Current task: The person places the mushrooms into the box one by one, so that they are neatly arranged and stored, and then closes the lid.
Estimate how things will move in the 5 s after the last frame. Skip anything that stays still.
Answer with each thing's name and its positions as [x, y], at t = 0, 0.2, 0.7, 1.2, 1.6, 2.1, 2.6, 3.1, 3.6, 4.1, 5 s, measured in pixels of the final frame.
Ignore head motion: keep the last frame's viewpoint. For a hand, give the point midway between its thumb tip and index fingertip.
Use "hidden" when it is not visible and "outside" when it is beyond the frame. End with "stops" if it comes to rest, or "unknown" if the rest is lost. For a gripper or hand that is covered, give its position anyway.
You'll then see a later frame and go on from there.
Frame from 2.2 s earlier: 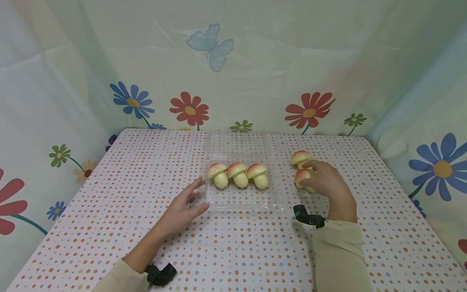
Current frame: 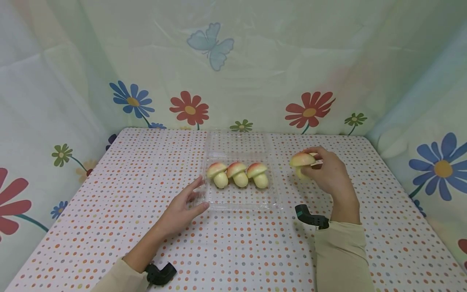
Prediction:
yellow toy mushroom with red cap: [302, 164] [298, 162] [287, 161] [271, 162] [257, 166] [245, 172] [233, 183] [229, 190] stops
right hand: [313, 160] [310, 159] [299, 158] [284, 159] [270, 164] [256, 169] [242, 181] [240, 187] [240, 191] [241, 188] [259, 163]

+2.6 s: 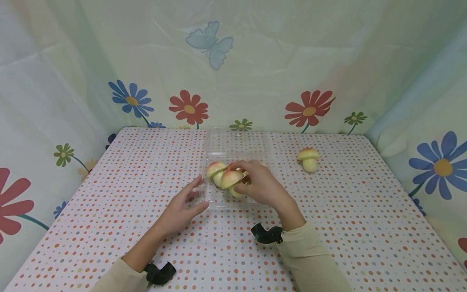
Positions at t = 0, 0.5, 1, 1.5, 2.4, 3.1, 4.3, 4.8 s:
yellow toy mushroom with red cap: [233, 182] [229, 189] stops
right hand: [242, 180] [240, 187] [239, 191] [240, 187] [259, 162] [283, 151] [321, 151] [319, 156]

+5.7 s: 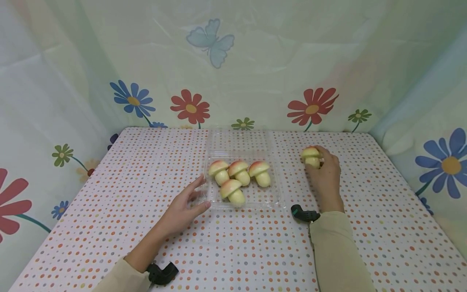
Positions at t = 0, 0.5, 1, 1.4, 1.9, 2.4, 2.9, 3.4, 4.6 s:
yellow toy mushroom with red cap: [312, 157] [311, 150] [311, 142] [308, 139] [300, 140] [289, 142] [274, 150] [264, 161] [256, 187]
right hand: [324, 154] [323, 147] [322, 140] [319, 137] [312, 138] [298, 142] [284, 150] [273, 161] [265, 189]

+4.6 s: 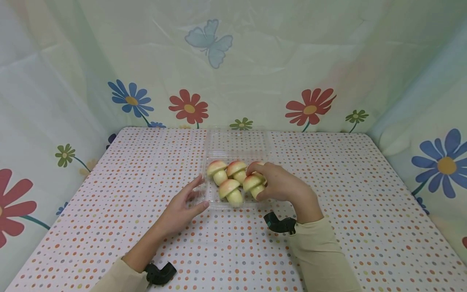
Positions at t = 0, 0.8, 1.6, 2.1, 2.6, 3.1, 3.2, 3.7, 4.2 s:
right hand: [264, 188] [262, 189] [264, 189] [263, 186] [267, 170] [282, 157] stops

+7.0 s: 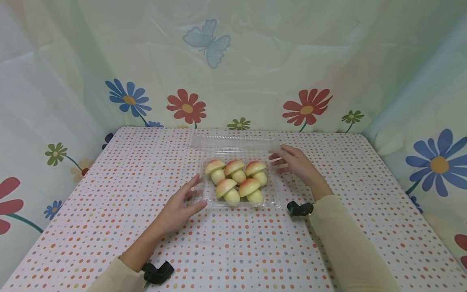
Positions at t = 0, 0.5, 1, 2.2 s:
right hand: [283, 151] [282, 159] [284, 168] [287, 186]

